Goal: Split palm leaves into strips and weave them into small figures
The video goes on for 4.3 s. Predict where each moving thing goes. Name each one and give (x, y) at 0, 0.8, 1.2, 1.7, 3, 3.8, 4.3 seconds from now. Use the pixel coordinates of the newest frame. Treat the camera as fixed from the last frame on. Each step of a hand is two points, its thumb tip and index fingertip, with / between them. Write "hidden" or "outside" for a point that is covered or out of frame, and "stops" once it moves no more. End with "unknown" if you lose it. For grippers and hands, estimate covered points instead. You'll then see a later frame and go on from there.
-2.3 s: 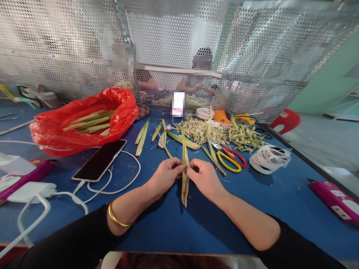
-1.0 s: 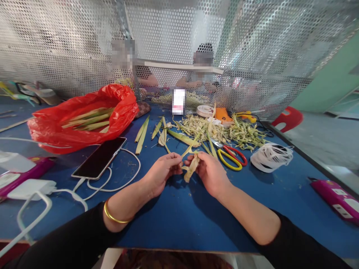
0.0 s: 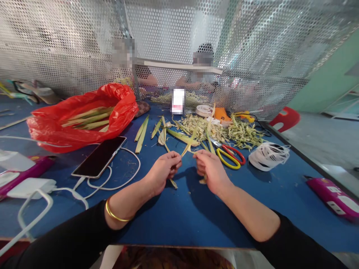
pale green palm leaf strips: (194, 152) (189, 161) (202, 153) (303, 126) (185, 148) (188, 147) (189, 145)
thin palm leaf rib strip: (172, 170) (166, 175) (165, 172) (164, 169) (166, 146) (172, 151) (173, 151)
left hand: (183, 157)/(179, 161) (182, 151)/(177, 160) (178, 151)/(172, 158) (174, 150)/(172, 156) (172, 122)/(174, 128) (179, 128)/(178, 133) (177, 129)/(178, 133)
right hand: (197, 154)/(198, 157) (187, 162)/(187, 177) (207, 156)/(205, 174) (290, 124)/(291, 136) (192, 156)/(191, 168) (194, 158)/(197, 164) (199, 152)/(195, 161)

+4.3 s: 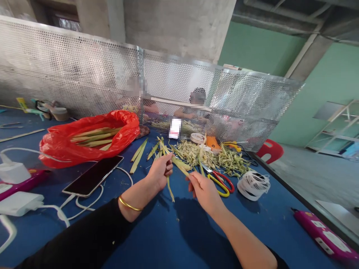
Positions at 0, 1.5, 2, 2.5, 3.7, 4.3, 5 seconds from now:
pale green palm leaf strips: (182, 168) (182, 163) (189, 173) (183, 167) (182, 172) (186, 188) (187, 189)
thin palm leaf rib strip: (168, 173) (157, 167) (172, 179) stops
narrow green palm leaf: (202, 169) hidden hidden (204, 174) (194, 175) (190, 185) (189, 189)
left hand: (173, 153)/(173, 156) (163, 145)/(155, 135) (188, 174)/(184, 181) (187, 167)/(188, 174) (189, 168)/(190, 175) (200, 177)/(201, 182) (198, 178)/(200, 180)
right hand: (190, 176)/(187, 184) (197, 176)/(197, 179) (192, 178)/(191, 177) (204, 181)/(213, 188) (204, 173)/(205, 175) (201, 171)/(206, 161) (206, 167)/(208, 170)

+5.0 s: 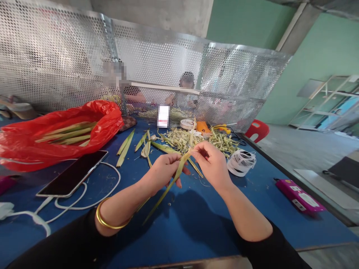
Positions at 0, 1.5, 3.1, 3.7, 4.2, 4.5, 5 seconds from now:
pale green palm leaf strips: (175, 176) (151, 170) (166, 149) (166, 152) (165, 154) (167, 149) (166, 163)
scissors with red and yellow handles: hidden (204, 165) (205, 156) (202, 158) (202, 158) (202, 158) (211, 168)
left hand: (185, 163)/(188, 166) (165, 145)/(170, 148) (184, 131)/(183, 137) (188, 142)/(188, 145) (188, 139)/(186, 144) (190, 128)/(190, 134) (192, 156)/(193, 149)
right hand: (193, 152)/(195, 155) (201, 156)/(200, 158) (194, 158)/(195, 149) (191, 157)/(192, 154) unknown

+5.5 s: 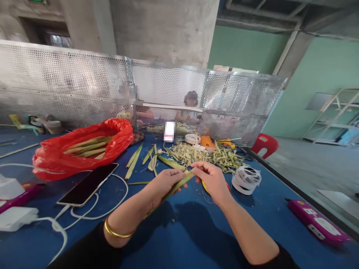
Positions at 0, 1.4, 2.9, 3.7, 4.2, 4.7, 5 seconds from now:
pale green palm leaf strips: (174, 188) (174, 195) (162, 189) (155, 184) (165, 194) (172, 194) (176, 195)
left hand: (188, 172)/(188, 181) (192, 177)/(191, 185) (175, 164)/(172, 172) (165, 158)/(162, 166) (181, 168)/(177, 175) (191, 178)/(190, 177) (192, 183)/(196, 180)
right hand: (193, 169)/(192, 168) (193, 170)/(194, 175) (220, 223)/(220, 224) (271, 211)/(269, 213) (205, 162)/(207, 161) (195, 167)/(193, 171) (195, 167)/(194, 170)

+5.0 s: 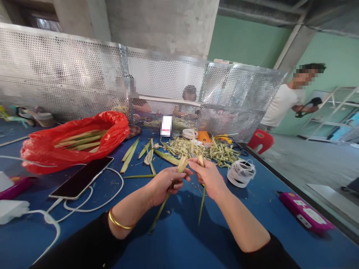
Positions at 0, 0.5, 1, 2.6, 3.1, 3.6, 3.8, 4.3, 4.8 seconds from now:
pale green palm leaf strips: (171, 188) (176, 189) (178, 191) (179, 191) (176, 184) (176, 176) (177, 176) (178, 178) (176, 186)
left hand: (187, 176)/(191, 174) (188, 170)/(188, 171) (185, 167)/(186, 171) (193, 169)/(193, 179) (190, 169)/(192, 180) (188, 169)/(187, 181) (191, 167)/(187, 181) (193, 170)/(189, 185) (189, 167)/(192, 179)
right hand: (190, 161)/(190, 164) (190, 163)/(194, 168) (191, 162)/(194, 167) (189, 163)/(182, 160) (189, 163)/(190, 167) (190, 160)/(188, 158) (187, 164)/(188, 167) (188, 163)/(188, 172) (189, 161)/(191, 171)

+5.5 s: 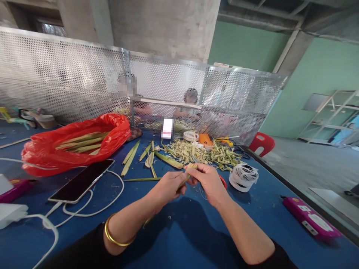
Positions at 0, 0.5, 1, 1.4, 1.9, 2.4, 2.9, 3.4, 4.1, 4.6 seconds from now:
pale green palm leaf strips: (178, 183) (189, 163) (184, 162) (167, 159) (160, 195) (174, 192) (163, 191) (135, 163) (153, 171) (153, 172)
thin palm leaf rib strip: (148, 179) (148, 179) (148, 179) (148, 179) (148, 179) (148, 179) (148, 179) (149, 181) (165, 158) (155, 176)
left hand: (190, 172)/(194, 185) (180, 165)/(175, 175) (179, 162)/(180, 160) (160, 150)/(163, 153) (180, 164)/(178, 172) (191, 172)/(193, 183) (179, 168)/(179, 174) (142, 142)/(141, 143) (154, 151)/(154, 154) (149, 154)/(147, 153)
right hand: (188, 168)/(188, 174) (212, 154)/(213, 160) (206, 158)/(207, 162) (191, 167)/(191, 173) (185, 172)/(180, 169) (189, 168)/(190, 176) (191, 168)/(187, 168) (171, 181)/(172, 180) (178, 167)/(180, 175) (164, 182)/(169, 189)

